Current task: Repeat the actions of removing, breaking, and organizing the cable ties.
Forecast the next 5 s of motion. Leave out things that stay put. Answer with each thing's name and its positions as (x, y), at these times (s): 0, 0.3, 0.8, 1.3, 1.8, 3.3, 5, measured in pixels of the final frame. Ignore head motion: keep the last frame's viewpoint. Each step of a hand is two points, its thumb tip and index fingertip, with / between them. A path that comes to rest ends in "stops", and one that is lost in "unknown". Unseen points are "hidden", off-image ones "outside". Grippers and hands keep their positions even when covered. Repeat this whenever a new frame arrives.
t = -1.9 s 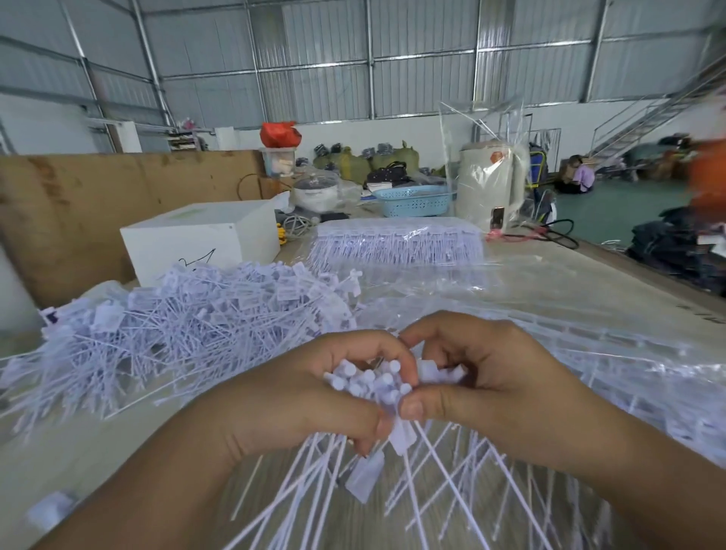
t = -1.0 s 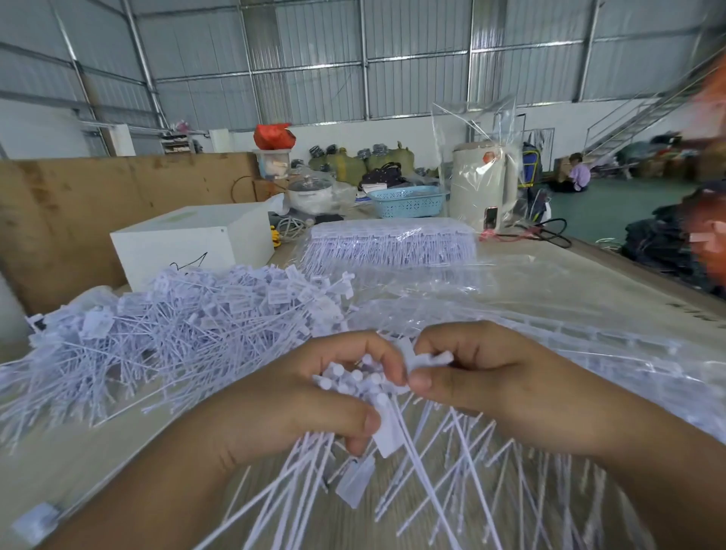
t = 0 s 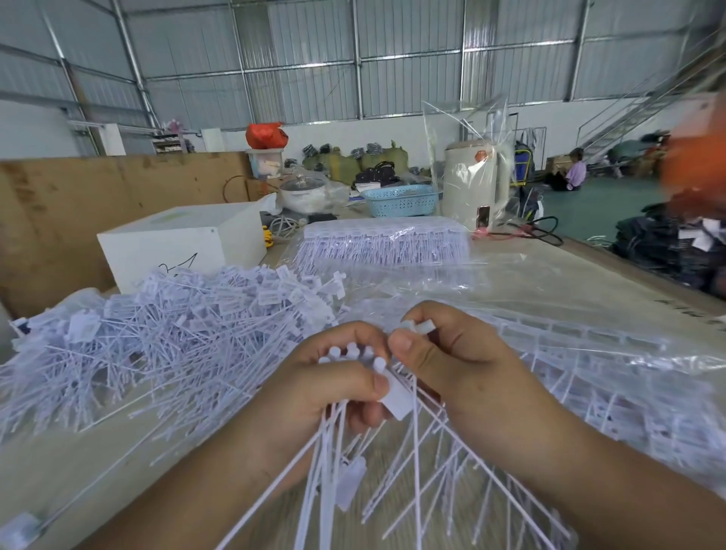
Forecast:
bunch of white cable ties: (365, 380) (369, 365) (356, 387) (357, 375) (363, 378) (348, 370) (351, 324)
left hand: (387, 402)/(387, 377) (390, 415)/(379, 364) (365, 415)/(402, 369) (390, 409)/(388, 373) (399, 400)/(400, 381) (379, 377)/(383, 344) (393, 315)/(384, 304)
right hand: (391, 336)/(398, 354) (387, 345)/(396, 353) (397, 349)/(406, 370) (393, 325)/(402, 361) (413, 315)/(405, 338) (354, 383)/(350, 337) (344, 410)/(318, 419)

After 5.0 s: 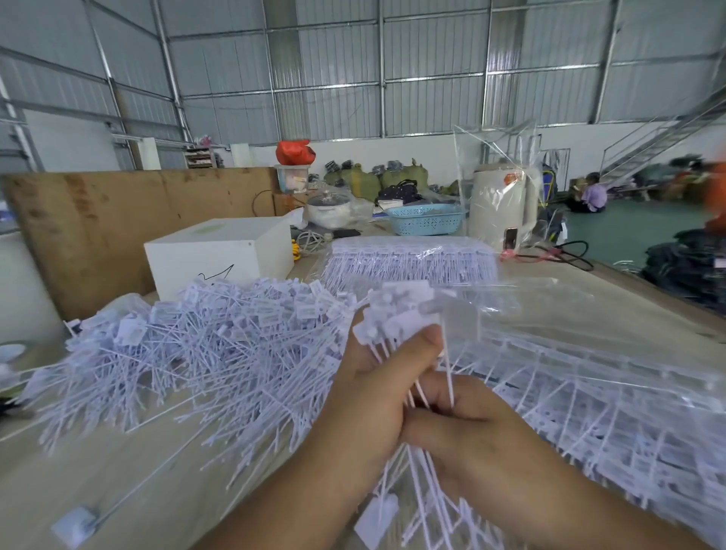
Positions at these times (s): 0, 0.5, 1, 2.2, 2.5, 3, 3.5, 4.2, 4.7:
bunch of white cable ties: (403, 346) (492, 328) (409, 317) hidden hidden hidden hidden hidden hidden
left hand: (447, 340)/(434, 328) (526, 431)/(533, 398) (407, 356)/(419, 382) (337, 337)/(335, 307) (367, 376)/(370, 329) (398, 392)/(402, 375) (367, 389)/(381, 383) (408, 423)/(405, 415) (379, 543)/(391, 490)

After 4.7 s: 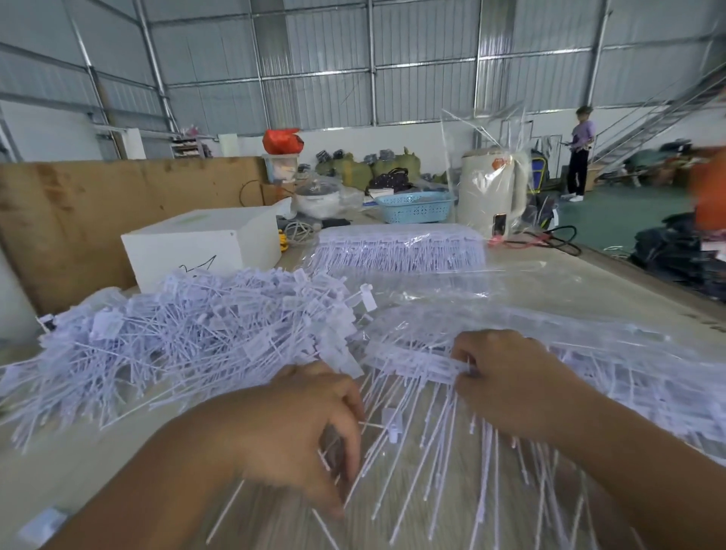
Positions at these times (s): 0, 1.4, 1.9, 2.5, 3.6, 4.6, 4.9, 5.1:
strip of joined white cable ties: (422, 366) (420, 325) (425, 304) (458, 271) (446, 303) (415, 330) (407, 357) (399, 359)
single white cable tie with tag: hidden (408, 390) (430, 439) hidden (312, 541) (425, 405) hidden hidden
left hand: (355, 532)/(370, 478) (279, 341)/(277, 358) (330, 382)/(351, 328) (280, 377)/(299, 332) (345, 410)/(381, 406) (343, 395)/(366, 369) (398, 354)/(411, 370) (391, 368)/(401, 349)
right hand: (459, 363)/(467, 370) (476, 339)/(466, 338) (478, 311)/(460, 289) (511, 274)/(501, 249) (480, 315)/(464, 312) (452, 343)/(433, 307) (414, 385)/(384, 322) (399, 366)/(380, 295)

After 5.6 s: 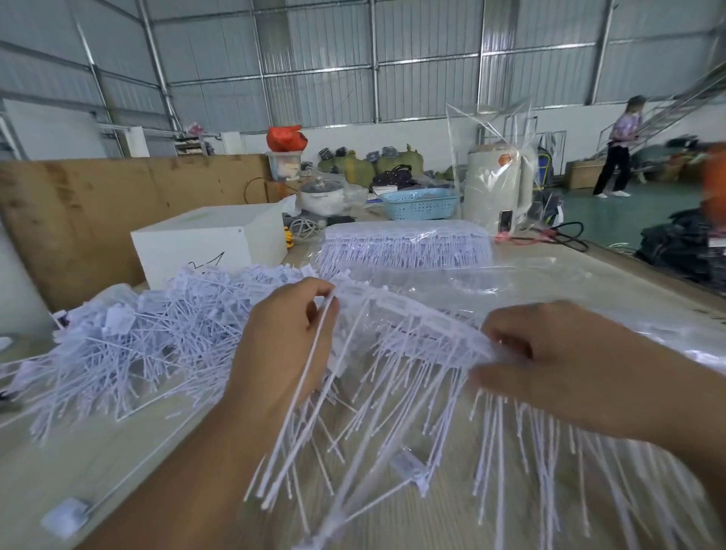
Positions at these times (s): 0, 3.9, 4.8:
strip of joined white cable ties: (403, 318) (424, 315) (391, 296)
left hand: (330, 295)/(338, 292) (430, 288)/(440, 289) (320, 286)/(323, 275)
right hand: (467, 368)/(512, 367) (433, 324)/(403, 269) (510, 303)/(538, 285)

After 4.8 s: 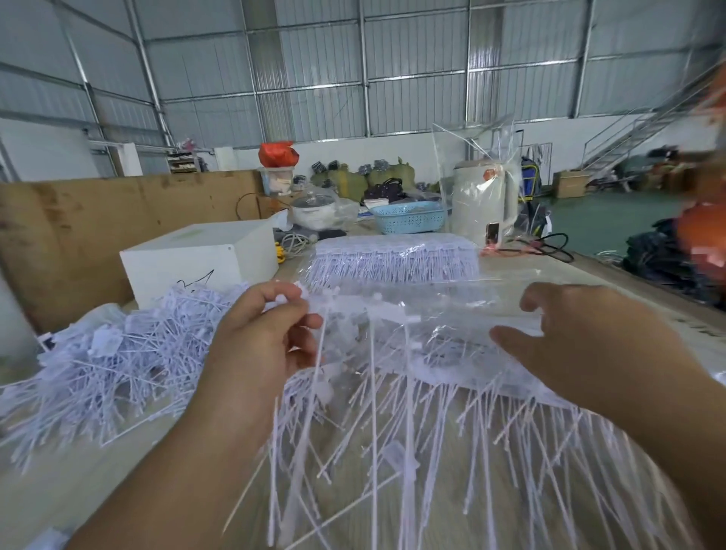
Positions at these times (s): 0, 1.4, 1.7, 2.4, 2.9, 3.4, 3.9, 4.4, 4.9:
strip of joined white cable ties: (374, 315) (414, 376) (407, 380) (410, 367) (415, 383) (402, 364) (396, 356) (402, 396) (401, 376)
left hand: (305, 306)/(306, 296) (411, 368)/(438, 362) (402, 395)/(403, 397) (434, 383)/(390, 375) (431, 387)/(435, 384) (446, 378)/(408, 369) (415, 359)/(402, 353) (434, 419)/(449, 410) (447, 375)/(401, 377)
right hand: (490, 319)/(517, 300) (405, 377)/(396, 333) (401, 399)/(404, 392) (431, 340)/(430, 338) (420, 399)/(394, 298) (409, 343)/(440, 371) (446, 320)/(438, 318) (402, 412)/(397, 295) (411, 376)/(451, 396)

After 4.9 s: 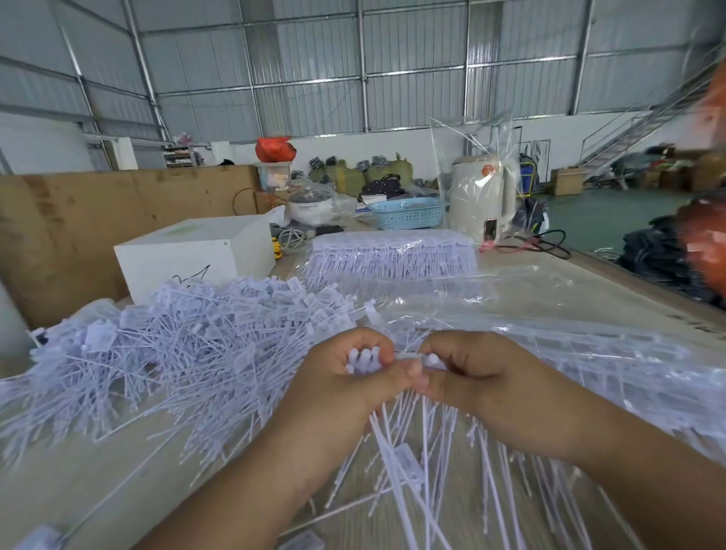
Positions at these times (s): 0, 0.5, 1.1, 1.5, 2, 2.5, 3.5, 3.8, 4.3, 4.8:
strip of joined white cable ties: (395, 372) (377, 359) (386, 374) (399, 390) (393, 424) (399, 372) (375, 351) (371, 346) (378, 361) (393, 385)
left hand: (441, 371)/(395, 373) (398, 331)/(377, 342) (409, 379)/(424, 352) (425, 408)/(455, 407) (430, 451)/(448, 446) (434, 400)/(418, 388) (401, 331)/(395, 333) (406, 324)/(391, 327) (400, 343)/(392, 336) (429, 406)/(446, 366)
right hand: (406, 371)/(446, 392) (384, 352)/(412, 375) (401, 412)/(386, 303) (406, 431)/(388, 295) (397, 488)/(367, 396) (418, 380)/(453, 384) (393, 349)/(420, 381) (389, 341)/(413, 379) (387, 408)/(381, 305) (401, 406)/(398, 279)

